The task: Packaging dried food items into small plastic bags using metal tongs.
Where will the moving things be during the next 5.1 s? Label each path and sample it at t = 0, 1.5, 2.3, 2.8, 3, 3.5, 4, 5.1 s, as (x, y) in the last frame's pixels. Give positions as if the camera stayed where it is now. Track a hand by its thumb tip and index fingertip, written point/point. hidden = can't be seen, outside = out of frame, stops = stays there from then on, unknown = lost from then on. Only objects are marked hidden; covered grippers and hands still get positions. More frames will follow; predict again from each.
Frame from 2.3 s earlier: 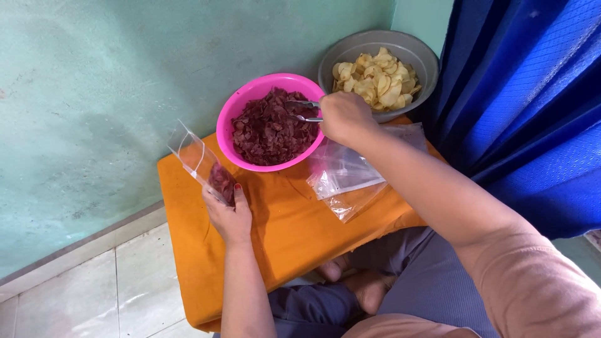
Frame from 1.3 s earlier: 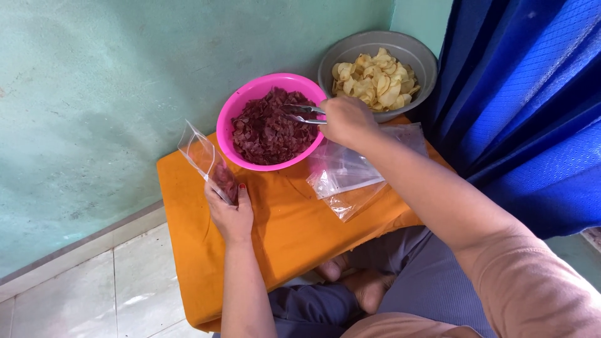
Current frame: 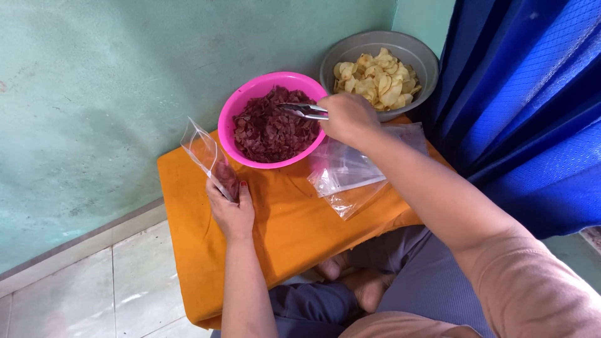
metal tongs: (308, 111) (301, 122) (302, 122) (301, 121) (299, 123) (290, 113) (250, 135) (322, 132)
left hand: (245, 183)/(215, 173) (250, 182)/(211, 169) (250, 183)/(213, 170) (249, 183)/(214, 171) (249, 183)/(214, 171) (248, 184)/(216, 173) (252, 183)/(219, 172) (227, 185)/(211, 175)
right hand: (325, 122)/(324, 118) (320, 132)/(317, 120) (320, 133)/(319, 125) (320, 132)/(318, 119) (317, 133)/(315, 121) (313, 130)/(308, 115) (274, 156)/(267, 134) (324, 150)/(333, 127)

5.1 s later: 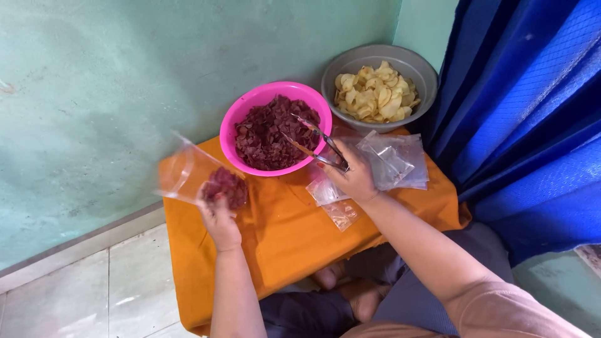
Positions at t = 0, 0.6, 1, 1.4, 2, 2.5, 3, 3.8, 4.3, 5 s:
metal tongs: (318, 144) (313, 144) (296, 135) (307, 146) (293, 122) (297, 132) (301, 141) (293, 134) (297, 138) (302, 136)
left hand: (223, 194)/(208, 184) (249, 192)/(235, 185) (245, 192)/(230, 183) stops
right hand: (320, 162)/(329, 140) (317, 162)/(326, 138) (319, 149)/(315, 124) (317, 121)/(319, 125) (317, 121)/(307, 113) (256, 115)/(257, 118) (322, 123)/(325, 130) (315, 120)/(308, 122) (322, 126)/(316, 132) (331, 134)/(321, 126)

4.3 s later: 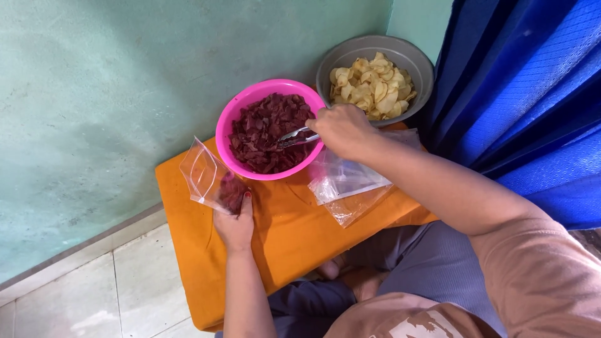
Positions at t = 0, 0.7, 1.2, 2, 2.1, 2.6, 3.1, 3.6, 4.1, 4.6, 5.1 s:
metal tongs: (300, 137) (305, 135) (296, 136) (296, 138) (298, 135) (291, 124) (252, 138) (280, 130) (293, 147) (296, 143) (310, 141)
right hand: (324, 124)/(318, 130) (334, 131)/(323, 124) (317, 119)/(314, 125) (323, 131)/(316, 134) (325, 133)/(319, 133) (321, 129)/(306, 114) (291, 128)/(270, 117) (312, 132)/(295, 113) (321, 136)/(308, 133) (323, 131)/(313, 130) (336, 144)/(326, 136)

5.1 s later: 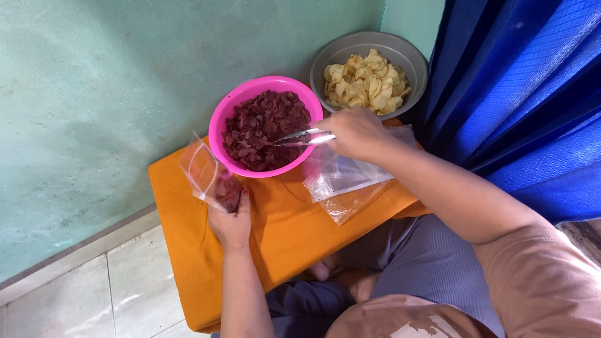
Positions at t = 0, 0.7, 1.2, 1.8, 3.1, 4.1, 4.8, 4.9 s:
metal tongs: (305, 138) (281, 144) (301, 130) (325, 127) (297, 145) (276, 147) (286, 124) (280, 130)
clear zip bag with purple chips: (211, 176) (224, 174) (209, 175) (215, 181) (222, 180) (214, 177) (220, 177) (220, 177)
left hand: (250, 194)/(223, 185) (245, 194)/(218, 186) (256, 194)/(225, 184) (262, 203)/(241, 185) (258, 195)/(208, 182) stops
right hand: (331, 141)/(321, 133) (314, 154)/(297, 131) (317, 151)/(314, 122) (327, 152)/(336, 129) (318, 159)/(314, 137) (301, 138)/(287, 133) (313, 144)/(302, 119) (309, 149)/(296, 123)

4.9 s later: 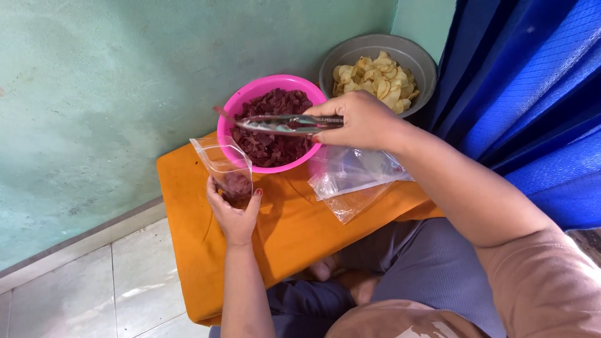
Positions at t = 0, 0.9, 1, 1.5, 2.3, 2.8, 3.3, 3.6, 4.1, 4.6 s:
metal tongs: (289, 124) (295, 131) (290, 139) (284, 146) (284, 124) (266, 137) (295, 135) (291, 136) (291, 139) (300, 135)
right hand: (317, 144)/(305, 118) (325, 130)/(311, 119) (320, 131)/(306, 124) (309, 135)/(296, 131) (318, 127)/(301, 117) (296, 153)/(280, 124) (325, 127)/(311, 122) (319, 127)/(306, 123) (319, 131)/(306, 127) (327, 139)/(313, 129)

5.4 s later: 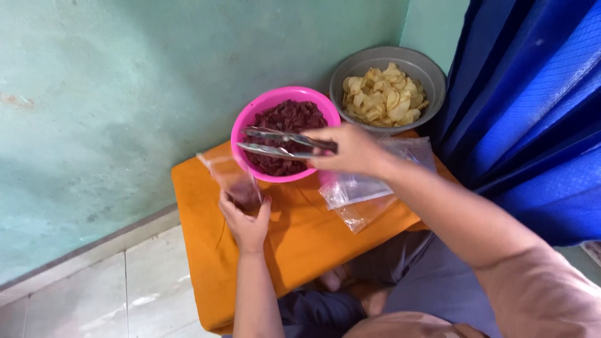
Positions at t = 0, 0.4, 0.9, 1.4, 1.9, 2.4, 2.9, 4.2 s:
metal tongs: (288, 144) (318, 160) (323, 155) (320, 155) (320, 154) (319, 153) (312, 141) (306, 144)
left hand: (272, 199)/(226, 188) (260, 208)/(236, 181) (261, 195)/(244, 188) (267, 193)/(229, 179) (267, 197)/(249, 188) (268, 201)/(244, 188) (261, 195)/(239, 183) (256, 196)/(228, 185)
right hand: (313, 165)/(301, 136) (330, 175)/(330, 150) (333, 173)/(336, 149) (331, 174)/(333, 151) (330, 173)/(332, 148) (330, 171)/(333, 149) (328, 160)/(328, 135) (328, 150)/(319, 140)

